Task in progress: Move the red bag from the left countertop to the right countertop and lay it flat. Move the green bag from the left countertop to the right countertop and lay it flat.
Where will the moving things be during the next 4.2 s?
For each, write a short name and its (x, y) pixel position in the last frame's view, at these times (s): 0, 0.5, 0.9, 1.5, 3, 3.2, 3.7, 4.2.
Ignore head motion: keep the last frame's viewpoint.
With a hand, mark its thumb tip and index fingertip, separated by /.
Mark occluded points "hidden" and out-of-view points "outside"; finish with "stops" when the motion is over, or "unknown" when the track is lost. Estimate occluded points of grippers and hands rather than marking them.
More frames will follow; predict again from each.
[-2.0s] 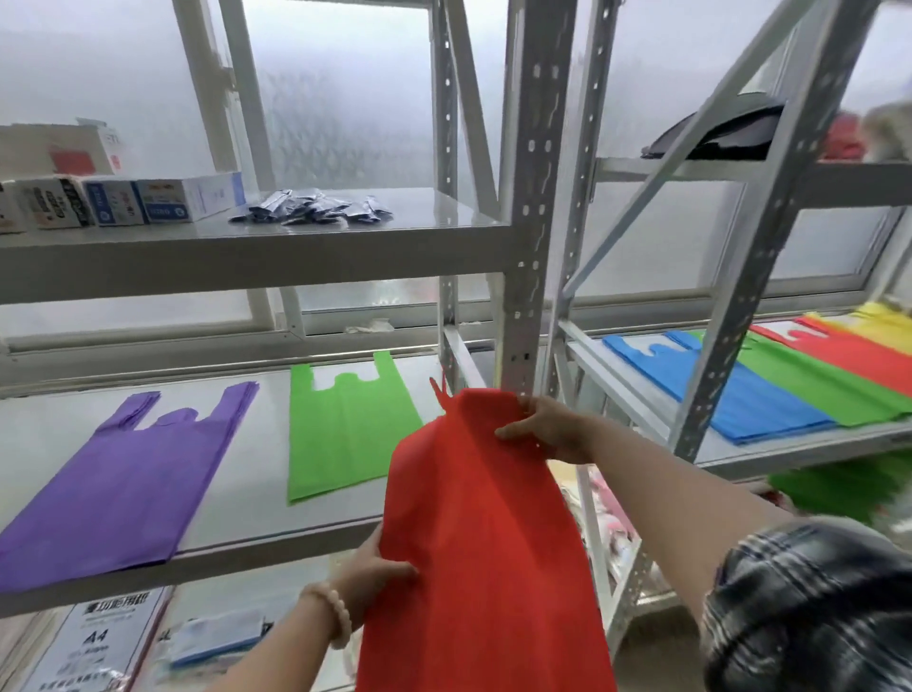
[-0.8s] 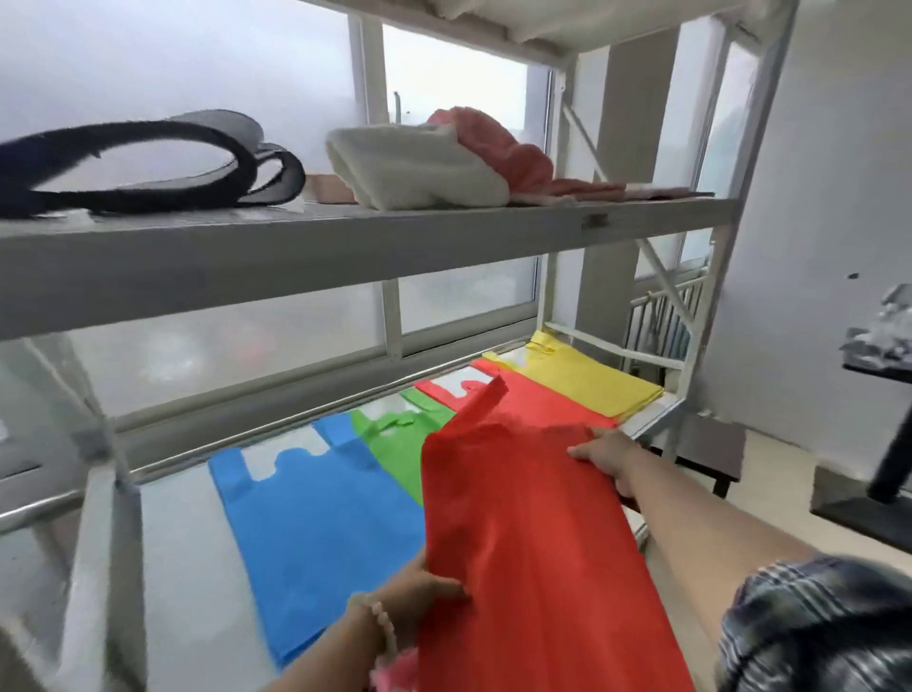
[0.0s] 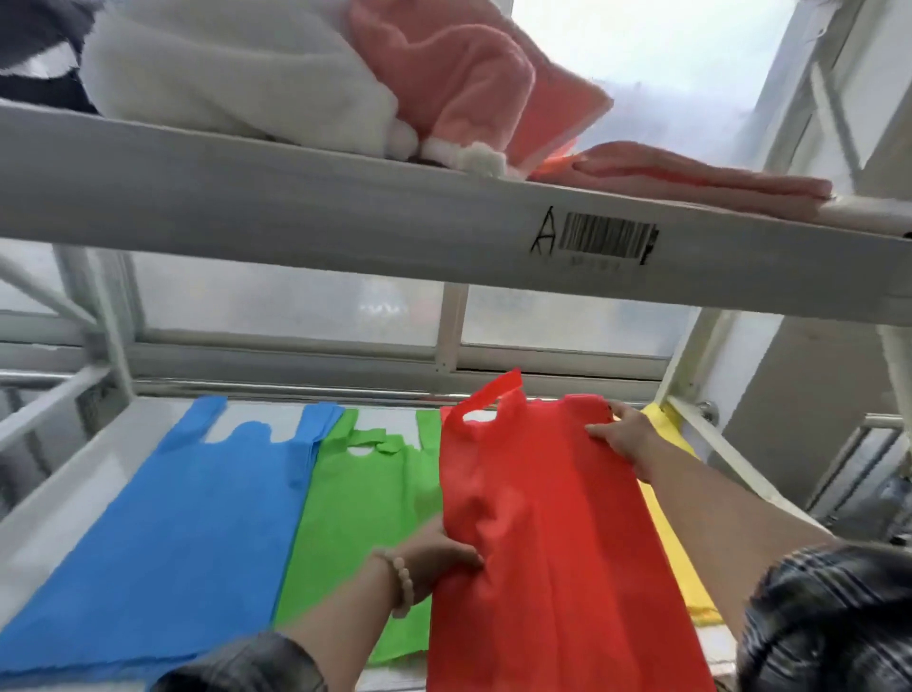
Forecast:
red fabric bag: (553, 549) (549, 521) (549, 485) (535, 503) hidden hidden hidden hidden
left hand: (481, 574)/(495, 540) (501, 543)/(491, 497) (511, 523)/(483, 492) (500, 528)/(458, 481) unknown
right hand: (584, 432)/(590, 409) (580, 432)/(584, 405) (583, 423)/(591, 401) (580, 463)/(578, 445) outside outside outside outside

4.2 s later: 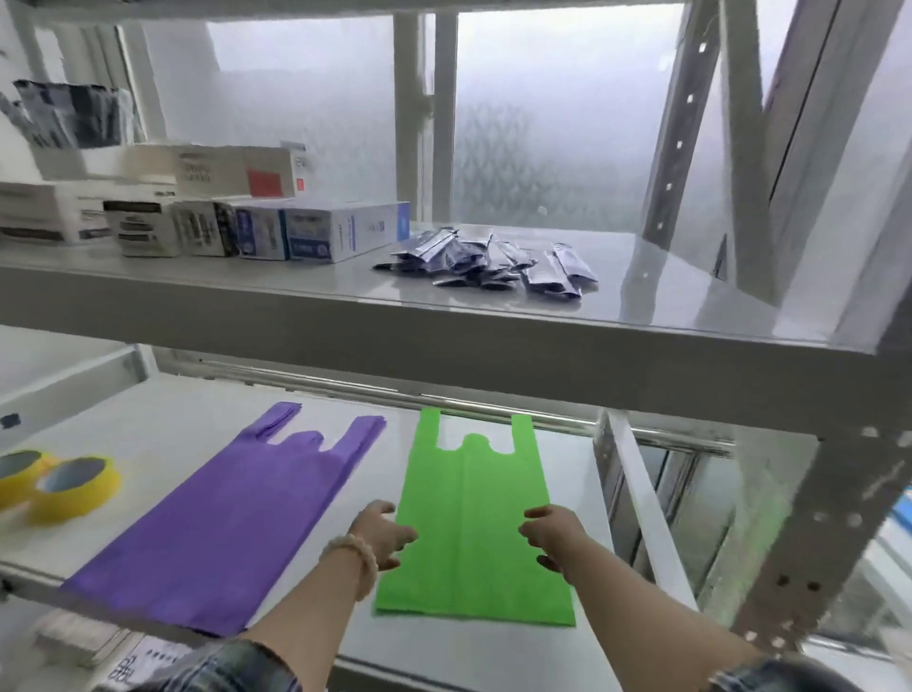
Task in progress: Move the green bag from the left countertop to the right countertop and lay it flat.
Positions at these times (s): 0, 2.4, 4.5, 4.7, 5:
green fabric bag: (475, 525) (460, 554) outside outside outside
left hand: (409, 535)/(391, 505) (408, 544)/(407, 544) unknown
right hand: (524, 533)/(521, 519) (539, 515)/(532, 522) outside outside outside

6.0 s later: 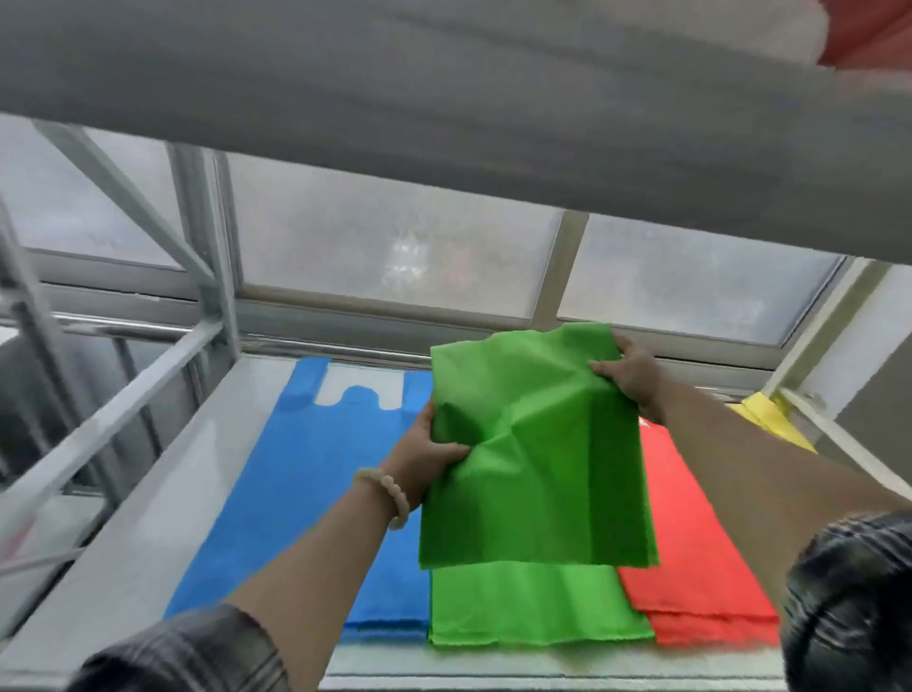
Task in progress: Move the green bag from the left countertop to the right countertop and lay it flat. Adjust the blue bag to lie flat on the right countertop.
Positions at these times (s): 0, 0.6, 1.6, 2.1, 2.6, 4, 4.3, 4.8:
green fabric bag: (534, 449) (534, 441) (511, 515) (504, 514) (500, 509) (502, 486) stops
left hand: (466, 458)/(457, 401) (477, 444)/(473, 386) (439, 521)/(438, 477) (433, 517)/(430, 468) (414, 516)/(404, 485) (245, 524)/(166, 501) (199, 524)/(161, 533) (214, 564)/(176, 535)
right hand: (590, 368)/(589, 337) (607, 366)/(613, 330) (576, 476)/(568, 453) (580, 469)/(564, 445) (584, 465)/(568, 456) (380, 466)/(399, 449) (381, 467)/(394, 468) (389, 475)/(398, 473)

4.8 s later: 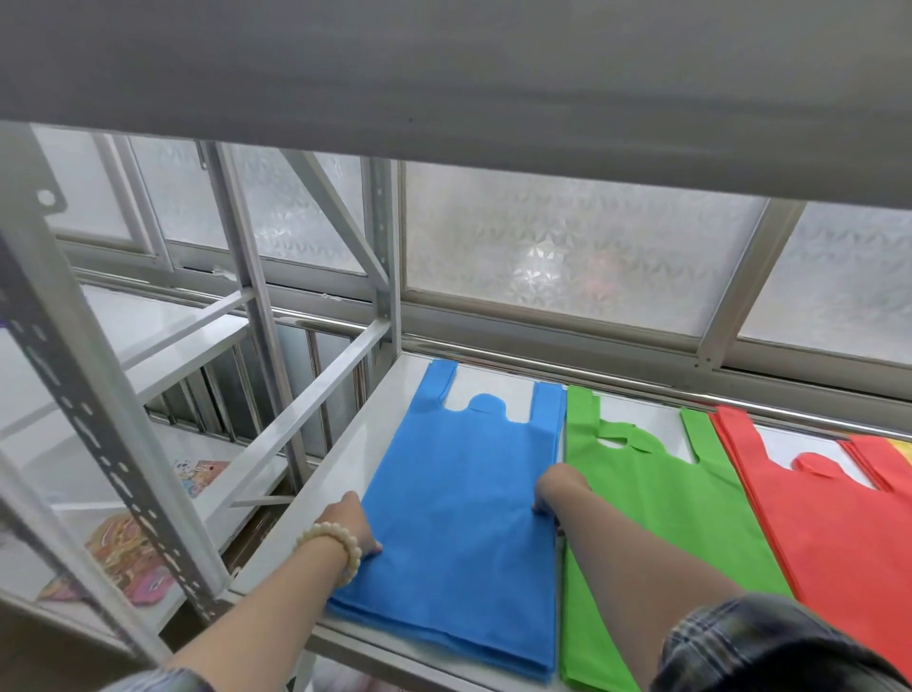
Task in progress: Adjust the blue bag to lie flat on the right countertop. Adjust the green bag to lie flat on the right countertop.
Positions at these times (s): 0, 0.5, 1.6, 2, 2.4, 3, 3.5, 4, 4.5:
red fabric bag: (848, 554) (848, 554) (848, 554) (848, 554) (848, 554) (848, 554) (856, 583) (852, 590) (851, 595)
left hand: (379, 541)/(350, 507) (383, 523)/(364, 485) (405, 527)/(366, 498) (407, 525)/(382, 467) (433, 530)/(381, 489) (510, 519)/(471, 472) (875, 683)/(791, 617) outside/(873, 664) outside
right hand: (536, 489)/(543, 489) (551, 485)/(553, 490) (547, 487)/(556, 482) (570, 493)/(586, 484) (539, 512)/(558, 495) (635, 512)/(647, 502) outside outside outside

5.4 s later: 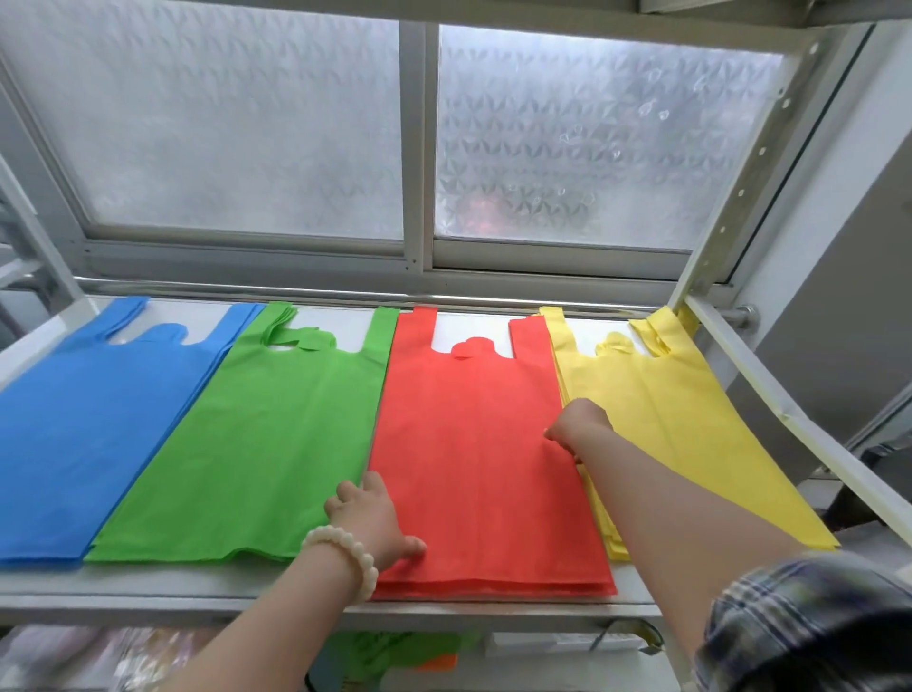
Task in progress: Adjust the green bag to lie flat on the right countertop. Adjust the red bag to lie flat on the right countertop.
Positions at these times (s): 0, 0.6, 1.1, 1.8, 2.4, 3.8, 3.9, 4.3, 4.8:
red fabric bag: (482, 457) (478, 441) (480, 441) (483, 438) (482, 437) (469, 436) stops
yellow fabric bags: (670, 435) (670, 435) (670, 435) (670, 435) (670, 435) (670, 435) (670, 435) (659, 448) (673, 461)
left hand: (425, 541)/(368, 479) (424, 573)/(387, 504) (430, 581)/(408, 468) (431, 507)/(377, 468) (408, 509)/(393, 476) (631, 511)/(594, 482) (662, 534)/(612, 482) (633, 549)/(613, 527) (633, 531)/(607, 501)
right hand: (555, 429)/(558, 434) (560, 417)/(564, 415) (546, 415)/(566, 413) (559, 437)/(575, 441) (548, 441)/(567, 440) (651, 414)/(675, 424) (711, 432)/(738, 436) (727, 456)/(766, 471) (743, 474)/(782, 481)

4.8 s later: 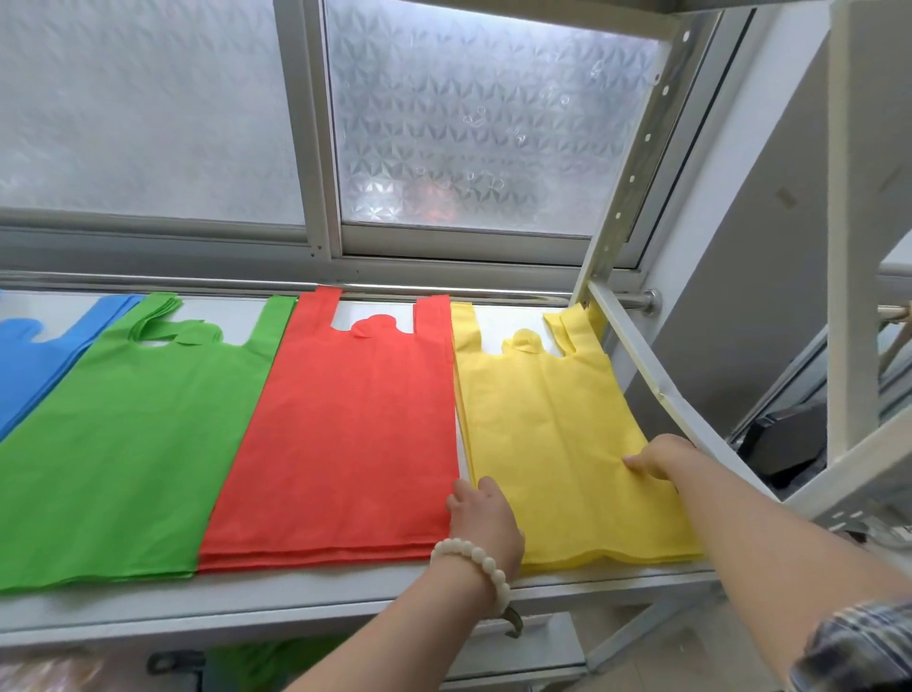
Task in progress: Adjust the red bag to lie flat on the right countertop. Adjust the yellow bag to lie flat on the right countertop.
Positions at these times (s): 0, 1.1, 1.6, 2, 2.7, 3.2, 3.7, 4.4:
left hand: (508, 518)/(488, 490) (503, 553)/(481, 490) (306, 529)/(296, 475) outside/(44, 547) unknown
right hand: (624, 453)/(662, 458) (510, 421)/(524, 404) (396, 393)/(411, 385) (96, 515)/(140, 474) unknown

